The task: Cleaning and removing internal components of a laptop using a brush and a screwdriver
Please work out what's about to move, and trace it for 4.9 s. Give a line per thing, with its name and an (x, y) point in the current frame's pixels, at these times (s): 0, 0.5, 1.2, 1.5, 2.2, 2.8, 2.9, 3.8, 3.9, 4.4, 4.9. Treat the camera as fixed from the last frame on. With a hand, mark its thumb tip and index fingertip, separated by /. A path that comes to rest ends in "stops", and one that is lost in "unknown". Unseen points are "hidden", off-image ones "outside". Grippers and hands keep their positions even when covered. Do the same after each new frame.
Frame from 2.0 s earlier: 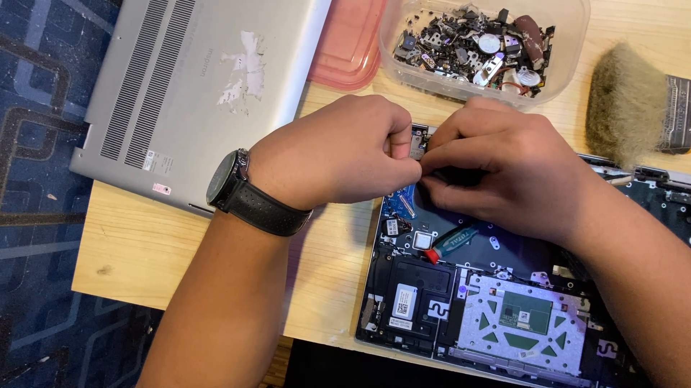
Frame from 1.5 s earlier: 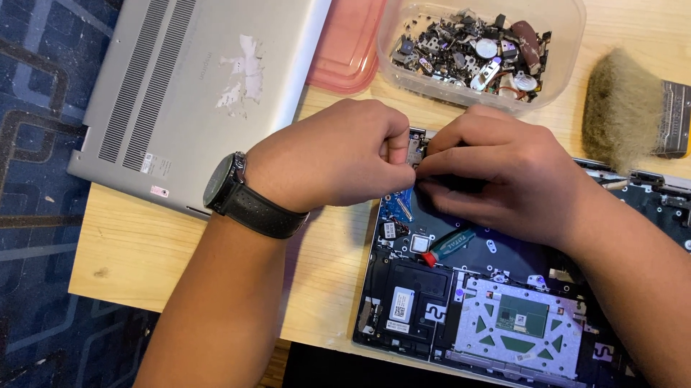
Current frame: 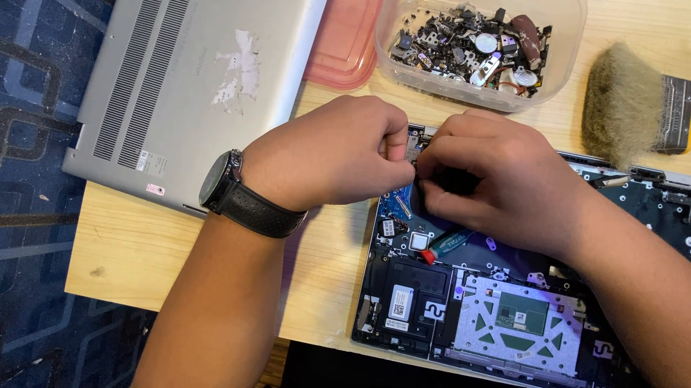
left hand: (396, 170)/(387, 174) (397, 170)/(390, 174) (397, 171)/(385, 172) (397, 172)/(385, 172) (396, 169)/(390, 171) (401, 170)/(391, 172) (399, 167)/(390, 171) (417, 165)/(391, 171) (416, 166)/(390, 171) (406, 167)/(383, 172) (401, 167)/(389, 171)
right hand: (421, 185)/(423, 180) (419, 186)/(416, 176) (418, 178)/(420, 175) (422, 179)/(424, 163) (430, 185)/(416, 175) (423, 183)/(421, 173) (425, 181)/(424, 174) (445, 168)/(441, 183) (449, 166)/(443, 182) (437, 171)/(424, 165) (433, 183)/(410, 169)

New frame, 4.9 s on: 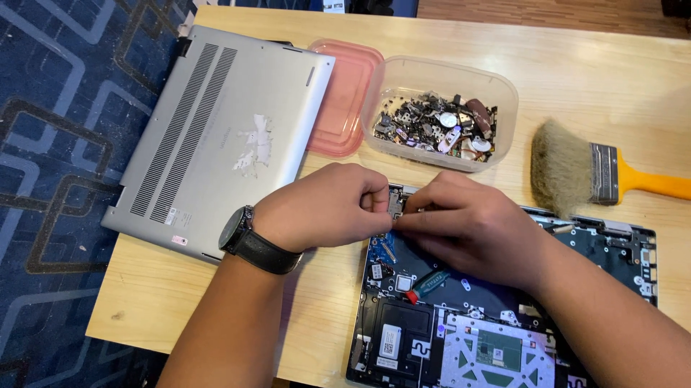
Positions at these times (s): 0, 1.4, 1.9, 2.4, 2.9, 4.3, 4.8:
right hand: (409, 234)/(391, 224) (396, 237)/(386, 228) (407, 237)/(396, 226) (403, 237)/(395, 223) (398, 231)/(398, 228) (406, 230)/(403, 204) (404, 227)/(404, 208)

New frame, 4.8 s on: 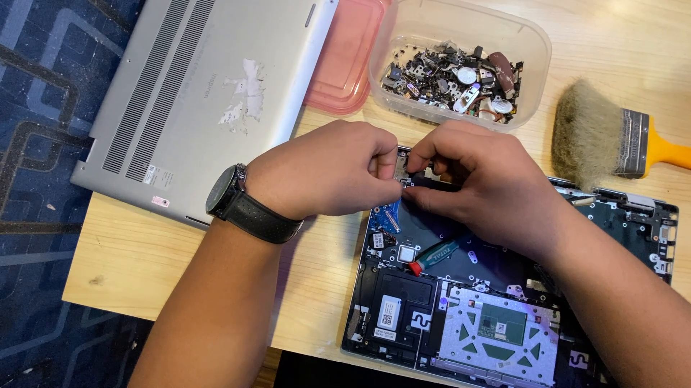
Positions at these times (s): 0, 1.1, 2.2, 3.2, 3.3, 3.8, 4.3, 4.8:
teal screwdriver with red cap: (439, 252) (439, 252) (510, 217) (484, 217) (482, 230) (456, 216) (444, 212) (434, 208)
right hand: (412, 195)/(413, 173) (408, 187)/(419, 190) (497, 233)/(489, 210) (470, 224)/(444, 203) (463, 233)/(443, 208) (462, 251)/(448, 217) (500, 224)/(482, 214) (414, 198)/(401, 190)

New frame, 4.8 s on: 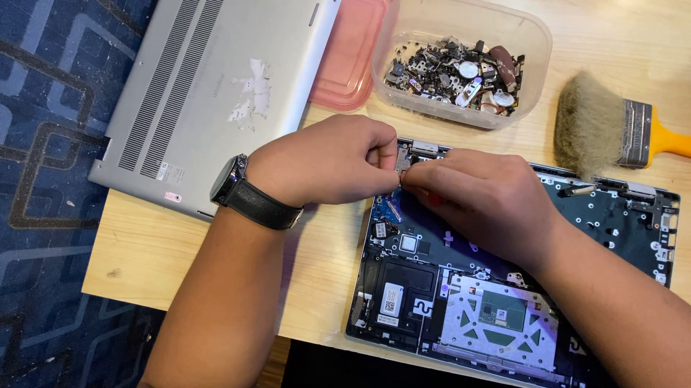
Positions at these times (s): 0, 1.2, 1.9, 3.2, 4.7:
teal screwdriver with red cap: (435, 198) (450, 185) (443, 178) (443, 174) (488, 154)
right hand: (417, 188)/(404, 182) (415, 195)/(411, 176) (425, 194)/(421, 174) (413, 192)/(415, 177) (493, 164)/(492, 142)

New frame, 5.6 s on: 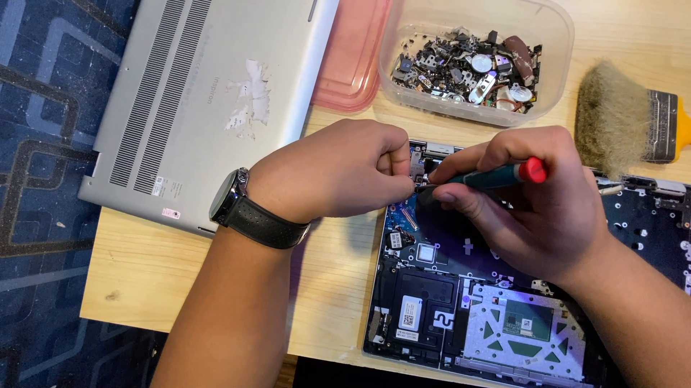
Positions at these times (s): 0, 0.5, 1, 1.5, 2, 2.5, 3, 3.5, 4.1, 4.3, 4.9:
teal screwdriver with red cap: (486, 178) (485, 177) (496, 188) (506, 163) (510, 180) (505, 212) (508, 187) (504, 177) (521, 175) (514, 185) (512, 189)
right hand: (443, 197)/(487, 168) (444, 194)/(488, 160) (447, 204)/(479, 176) (466, 187)/(496, 164) (472, 203)/(502, 187) (466, 220)/(475, 215) (468, 209)/(500, 199) (474, 201)/(489, 186) (489, 189)/(520, 182) (481, 199)/(510, 189) (476, 200)/(512, 195)

